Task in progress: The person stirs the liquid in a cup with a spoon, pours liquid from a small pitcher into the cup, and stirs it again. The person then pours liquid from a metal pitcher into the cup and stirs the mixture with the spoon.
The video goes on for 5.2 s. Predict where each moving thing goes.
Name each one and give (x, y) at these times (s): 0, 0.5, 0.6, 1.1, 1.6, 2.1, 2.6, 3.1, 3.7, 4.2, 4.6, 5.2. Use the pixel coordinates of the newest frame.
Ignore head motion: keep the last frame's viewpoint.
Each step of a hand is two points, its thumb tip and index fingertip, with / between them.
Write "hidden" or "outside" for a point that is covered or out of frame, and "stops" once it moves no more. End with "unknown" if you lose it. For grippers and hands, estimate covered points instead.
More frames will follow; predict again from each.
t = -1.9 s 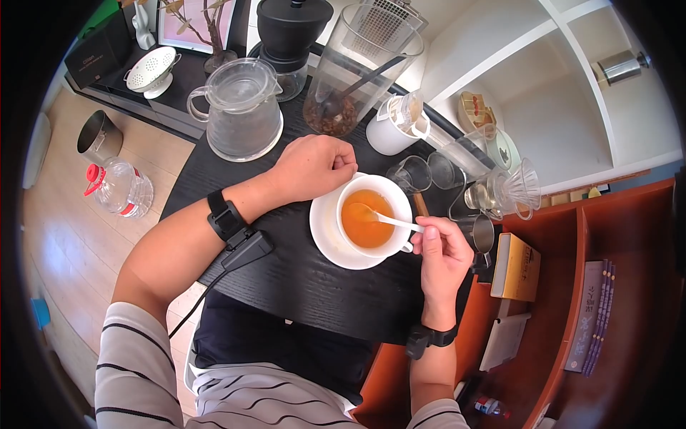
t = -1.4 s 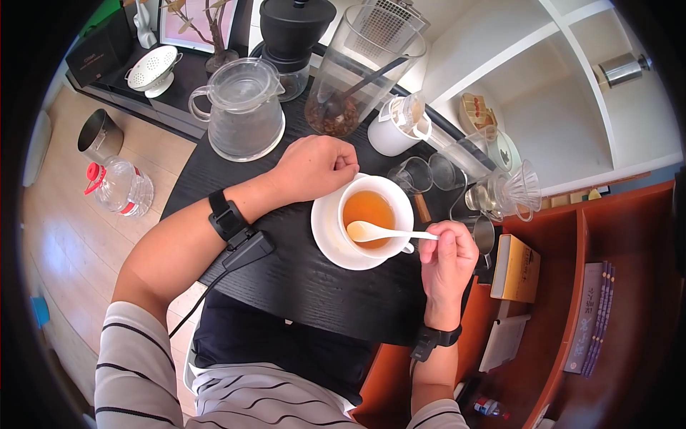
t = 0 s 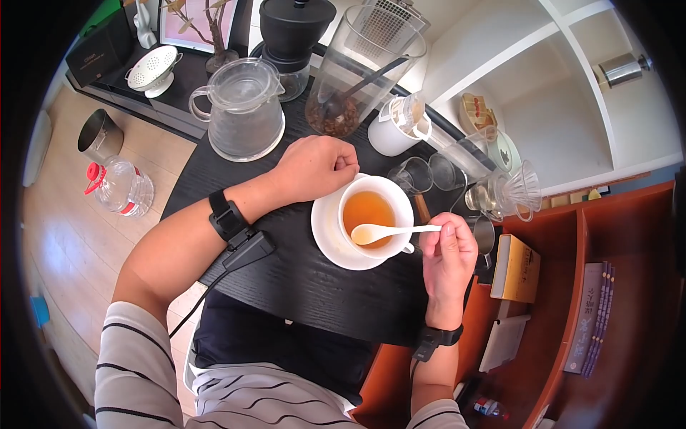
white ceramic spoon: (393, 231) (419, 216) (406, 217) (398, 230) (405, 206) (398, 218) (401, 230) stops
right hand: (449, 223)/(431, 217) (466, 234)/(454, 226) (446, 230)/(436, 220) (456, 219)/(436, 215) (447, 226)/(435, 216) (429, 220)/(426, 208) (415, 229)/(423, 222) (414, 230)/(417, 232) (416, 230)/(417, 233) (409, 229)/(412, 232) (413, 229)/(415, 232) (422, 223)/(422, 229)

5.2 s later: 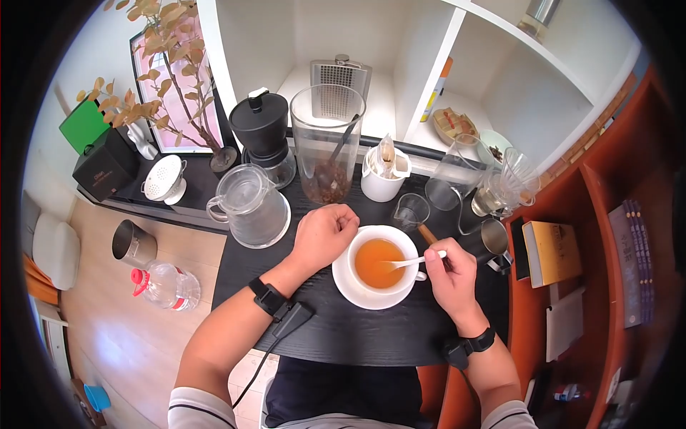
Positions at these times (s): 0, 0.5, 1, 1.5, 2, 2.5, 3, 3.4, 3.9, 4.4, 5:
white ceramic spoon: (409, 262) (408, 256) (408, 252) (413, 245) (402, 245) (407, 257) (401, 236) (408, 265) (408, 236) (404, 244) (409, 250)
right hand: (424, 250)/(427, 255) (420, 244)/(417, 246) (423, 245)/(417, 244) (451, 230)/(435, 233) (424, 255)/(423, 248) (447, 230)/(431, 240) (443, 251)/(432, 246) (438, 235)/(428, 245) (457, 233)/(439, 233) (432, 241)/(422, 240) (454, 227)/(436, 235)

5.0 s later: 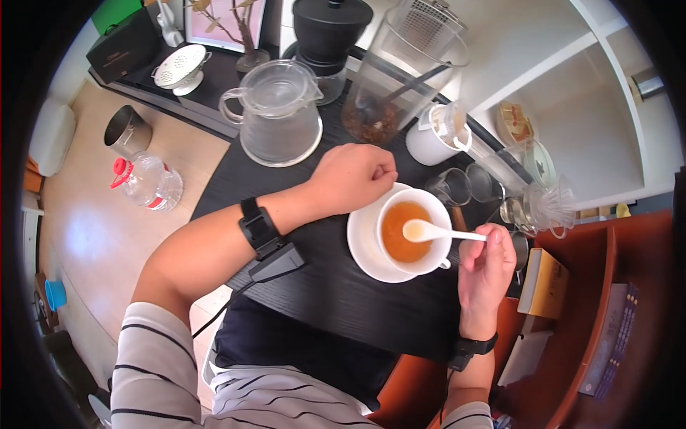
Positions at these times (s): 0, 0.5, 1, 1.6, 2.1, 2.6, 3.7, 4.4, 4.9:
white ceramic spoon: (444, 233) (451, 205) (425, 240) (445, 206) (441, 224) (434, 247) (440, 247) (488, 256) (446, 275)
right hand: (501, 230)/(479, 229) (498, 234)/(481, 220) (473, 230)/(453, 229) (494, 232)/(477, 220) (485, 240)/(469, 229) (486, 229)/(464, 234) (487, 239)/(467, 240) (526, 291)/(513, 271) (483, 291)/(469, 282)

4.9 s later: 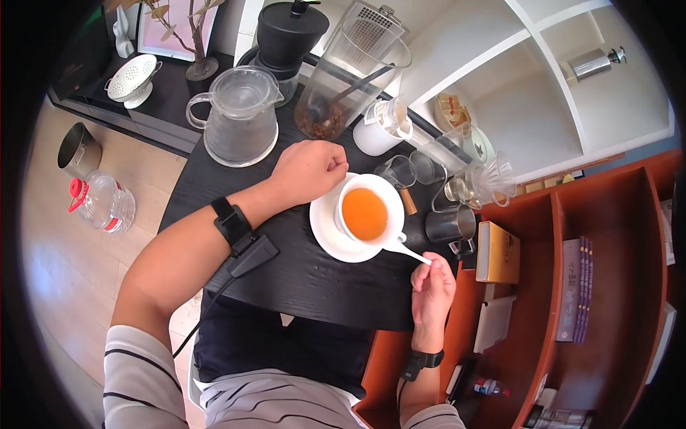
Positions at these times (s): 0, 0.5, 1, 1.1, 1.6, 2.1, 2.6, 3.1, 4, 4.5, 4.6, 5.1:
right hand: (440, 260)/(426, 254) (412, 251)/(414, 245) (419, 242)/(424, 233) (424, 225)/(430, 215) (407, 195)/(419, 185) (399, 200)/(411, 191) (413, 198)/(428, 196) (396, 240)/(413, 236) (464, 248)/(470, 240) (456, 243)/(462, 234) (456, 243)/(463, 234) (403, 249)/(410, 237)

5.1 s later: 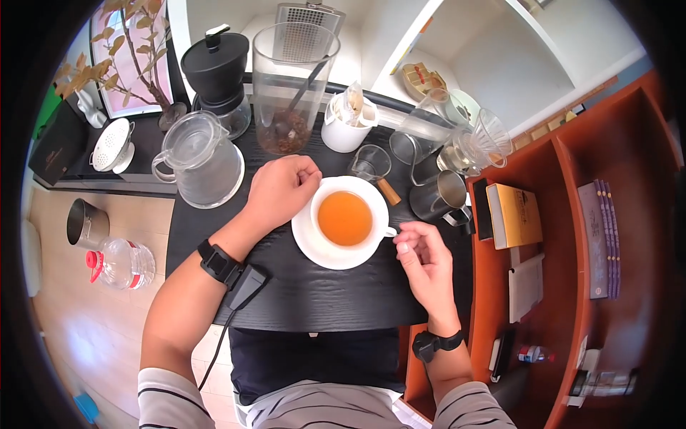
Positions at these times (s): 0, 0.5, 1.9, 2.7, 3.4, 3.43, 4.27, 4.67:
white ceramic cup: (348, 214) (348, 215) (458, 212) (497, 189) (491, 187) (491, 187) (488, 183) (485, 182)
right hand: (398, 243)/(402, 228) (388, 237)/(379, 241) (497, 244)/(481, 257) (518, 213)/(508, 223) (512, 211)/(501, 217) (512, 211)/(501, 217) (507, 209)/(499, 218) (503, 209)/(498, 216)

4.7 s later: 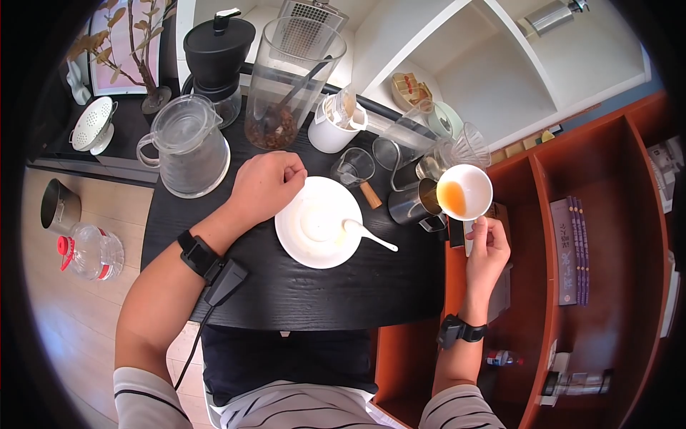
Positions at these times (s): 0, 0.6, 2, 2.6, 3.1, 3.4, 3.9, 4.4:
white ceramic cup: (464, 192) (459, 190) (440, 199) (331, 211) stops
small glass pitcher with wooden handle: (355, 167) (355, 167) (355, 167) (355, 167) (355, 167) (355, 167) (355, 167) (367, 177)
right hand: (479, 218)/(474, 225) (473, 220)/(473, 222) (468, 233)/(450, 238) (368, 238)/(352, 249) (370, 240)/(353, 255) (371, 238)/(364, 244) (377, 214)/(389, 200) (372, 215)/(384, 214)

